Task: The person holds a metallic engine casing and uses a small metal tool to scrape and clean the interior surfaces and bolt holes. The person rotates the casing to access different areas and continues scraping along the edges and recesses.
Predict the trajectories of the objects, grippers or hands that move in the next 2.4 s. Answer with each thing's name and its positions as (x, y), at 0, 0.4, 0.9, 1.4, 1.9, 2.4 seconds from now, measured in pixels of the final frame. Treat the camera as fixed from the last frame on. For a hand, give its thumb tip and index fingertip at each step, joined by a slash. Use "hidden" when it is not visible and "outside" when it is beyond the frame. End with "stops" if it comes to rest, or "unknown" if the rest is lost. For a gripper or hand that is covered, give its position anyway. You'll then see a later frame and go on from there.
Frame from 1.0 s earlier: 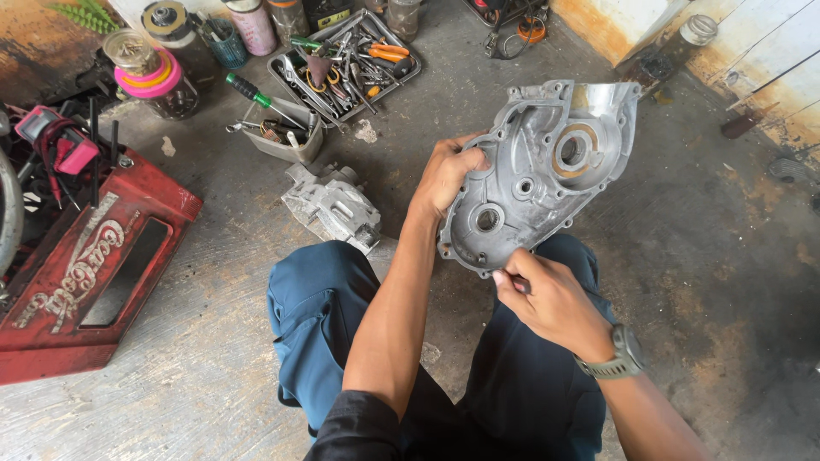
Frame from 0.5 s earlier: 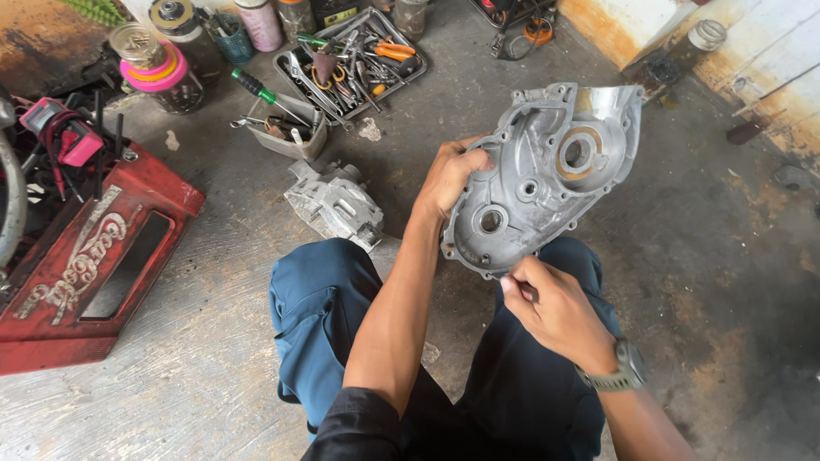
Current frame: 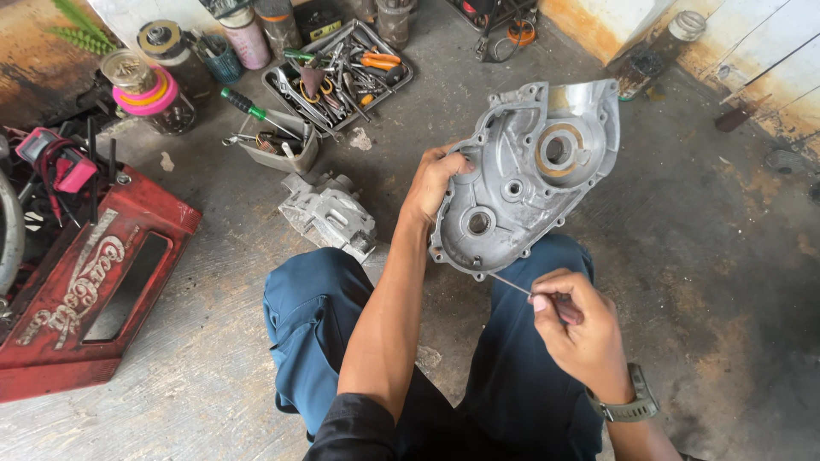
thin metal scraping tool: (528, 293) (507, 297) (481, 289) (481, 296) (482, 291) (490, 297)
left hand: (469, 167)/(483, 158) (468, 167)/(465, 172) (475, 167)/(476, 169) (470, 166)/(466, 169) stops
right hand: (537, 299)/(538, 295) (489, 291)/(488, 286) (463, 281)/(458, 276) (465, 284)/(456, 276) (466, 282)/(463, 279) (478, 290)/(481, 286)

